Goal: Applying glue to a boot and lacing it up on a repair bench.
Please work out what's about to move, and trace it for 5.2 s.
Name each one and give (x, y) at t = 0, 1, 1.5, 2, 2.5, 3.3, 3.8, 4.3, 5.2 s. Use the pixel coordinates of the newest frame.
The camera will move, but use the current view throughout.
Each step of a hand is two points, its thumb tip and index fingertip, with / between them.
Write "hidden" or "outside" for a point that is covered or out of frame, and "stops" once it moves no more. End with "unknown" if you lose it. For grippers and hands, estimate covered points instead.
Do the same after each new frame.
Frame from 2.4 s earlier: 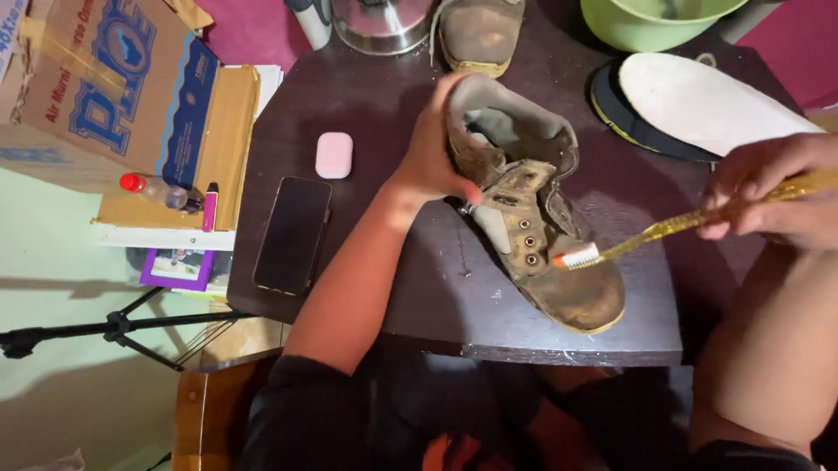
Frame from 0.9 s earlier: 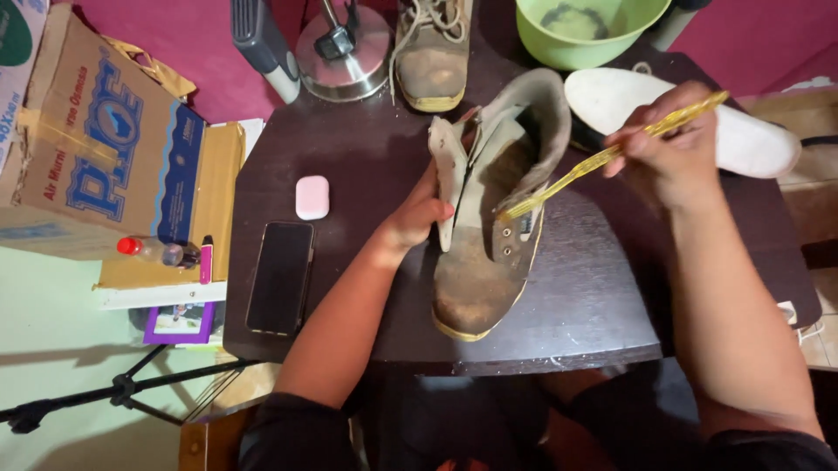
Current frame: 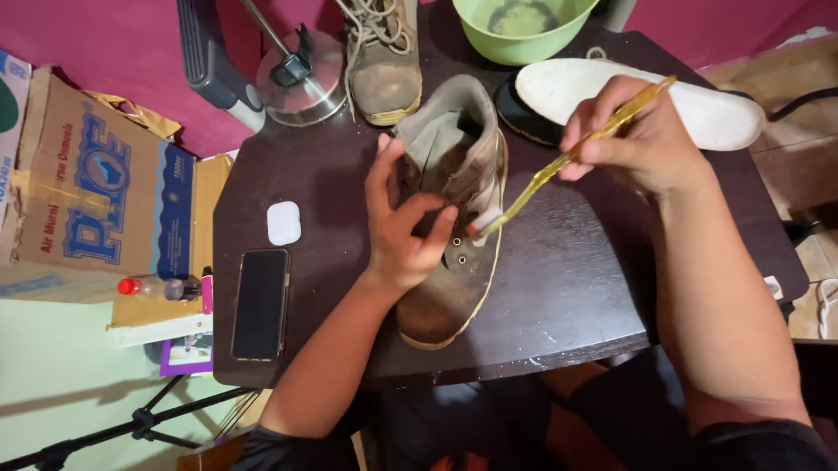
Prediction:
yellow toothbrush: (574, 154) (575, 124) (557, 135) (554, 137) (535, 170) (569, 110) (582, 138) (602, 120) (580, 117)
left hand: (448, 206)/(444, 208) (450, 211)/(438, 226) (454, 206)/(436, 223) (446, 207)/(440, 196) (455, 207)/(440, 212) (446, 204)/(441, 207) (453, 218)/(450, 218) (465, 223)/(417, 133) (464, 235)/(418, 135)
right hand: (581, 155)/(596, 131) (587, 99)/(612, 78) (576, 106)/(595, 81) (566, 117)/(580, 89) (535, 140)/(535, 148) (599, 69)/(591, 84) (602, 110)/(602, 109) (638, 85)/(634, 82) (612, 71)/(602, 85)

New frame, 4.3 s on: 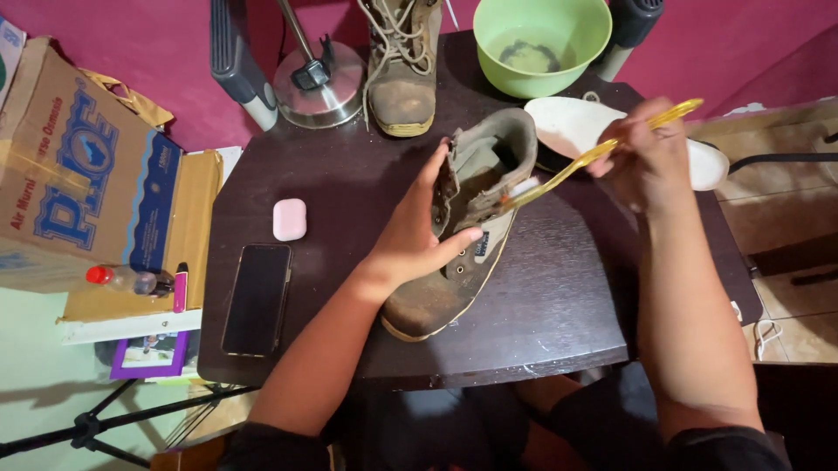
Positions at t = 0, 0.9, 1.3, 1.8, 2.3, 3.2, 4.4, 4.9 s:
yellow toothbrush: (600, 153) (580, 149) (637, 150) (641, 216) (654, 417) (587, 157) (584, 144) (554, 167)
right hand: (634, 126)/(628, 124) (612, 112)/(601, 123) (651, 118)/(629, 158) unknown

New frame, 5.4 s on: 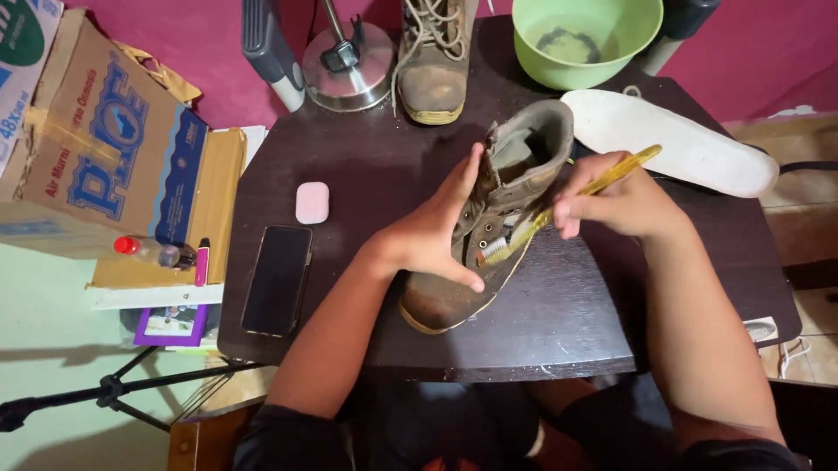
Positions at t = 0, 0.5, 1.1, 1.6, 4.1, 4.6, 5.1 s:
yellow toothbrush: (571, 203) (595, 182) (597, 186) (603, 191) hidden hidden hidden
left hand: (481, 293)/(475, 150) (483, 291)/(480, 147) (484, 288)/(479, 150) (478, 265)/(481, 153) (471, 253)/(478, 152) (458, 257)/(478, 156) (486, 270)/(477, 149)
right hand: (554, 212)/(564, 214) (577, 186)/(585, 189) (581, 191)/(586, 192) (585, 197)/(592, 198) unknown

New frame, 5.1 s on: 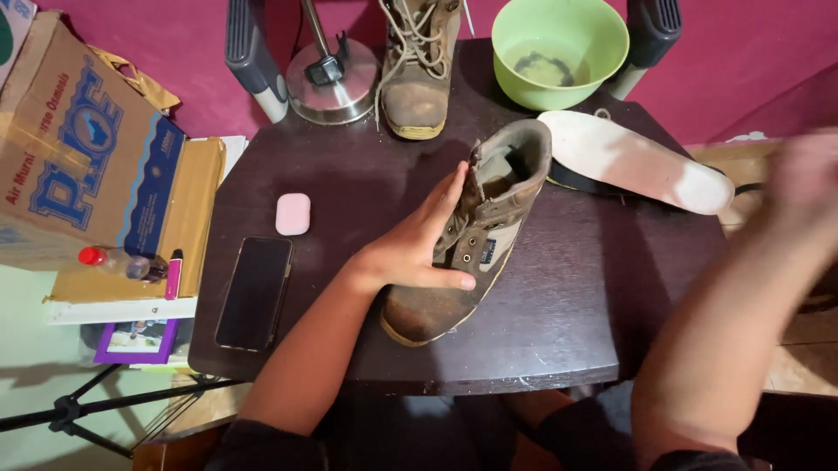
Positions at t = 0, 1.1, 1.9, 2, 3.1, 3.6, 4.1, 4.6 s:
yellow toothbrush: hidden (635, 162) (600, 150) (579, 160) (585, 155) (596, 148) (608, 145) (586, 157)
right hand: outside (643, 159)/(629, 154) (606, 134)/(598, 141) (590, 140)/(582, 146) (603, 136)/(593, 141) (605, 135)/(597, 141) (620, 129)/(612, 135) (594, 139)/(584, 145)

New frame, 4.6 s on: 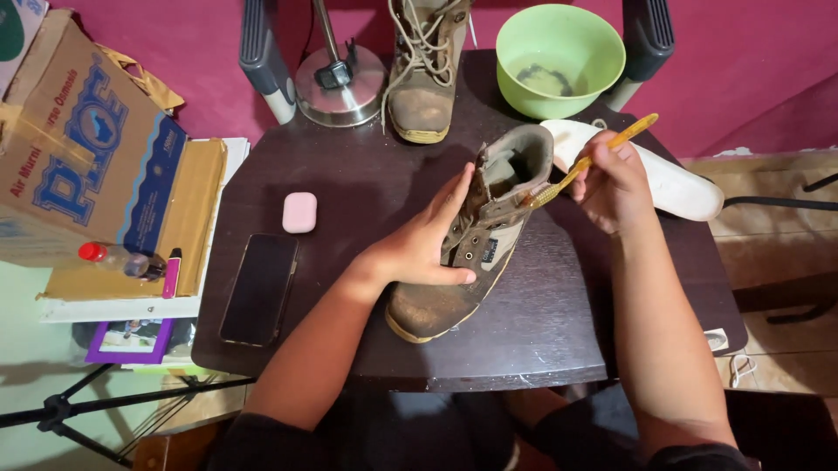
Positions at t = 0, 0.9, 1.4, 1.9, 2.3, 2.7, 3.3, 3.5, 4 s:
yellow toothbrush: (589, 161) (561, 187) (612, 173) (590, 186) (551, 207) (573, 195) (581, 188) (579, 189) (628, 159)
left hand: (470, 279)/(471, 170) (469, 281)/(468, 169) (473, 279)/(468, 166) (468, 275)/(467, 168) (467, 272)/(468, 168) (470, 275)/(468, 167) (481, 274)/(458, 155) (477, 270)/(457, 151) (463, 265)/(449, 146)
right hand: (597, 144)/(587, 149) (567, 174)/(563, 174) (582, 187)/(583, 184) (559, 204)/(557, 200) (539, 218)/(536, 210) (551, 212)/(546, 207) (559, 205)/(556, 196) (563, 199)/(559, 191) (612, 162)/(609, 156)

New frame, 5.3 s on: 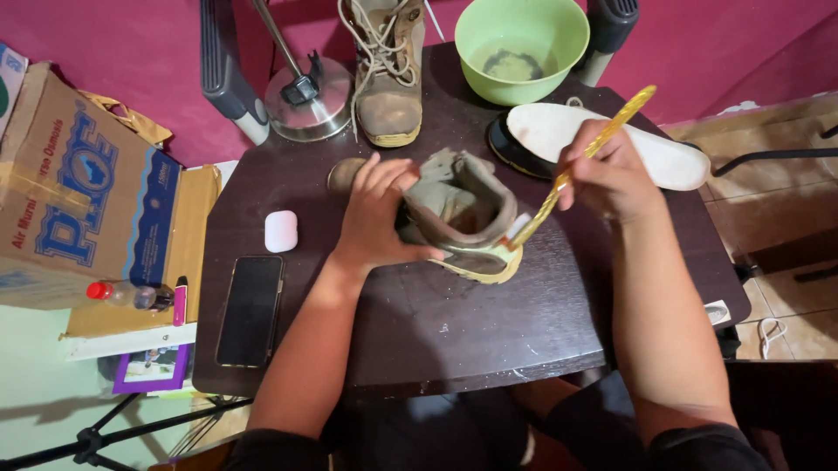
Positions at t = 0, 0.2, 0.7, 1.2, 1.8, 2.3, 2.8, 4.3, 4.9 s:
yellow toothbrush: (580, 166) (587, 162) (578, 156) (557, 170) (561, 170) (613, 149) (584, 180) (556, 201) (523, 218)
left hand: (445, 265)/(423, 173) (443, 253)/(419, 162) (440, 251)/(423, 173) (442, 255)/(422, 176) (443, 253)/(423, 178) (464, 258)/(422, 223) (472, 247)/(430, 211) (425, 215)/(403, 241) (423, 215)/(401, 241)
right hand: (576, 165)/(571, 157) (584, 159)/(577, 151) (576, 150)/(569, 146) (567, 154)/(559, 152) (565, 158)/(561, 155) (596, 151)/(600, 145) (564, 193)/(569, 182) (521, 223)/(523, 217) (510, 230)/(510, 223)

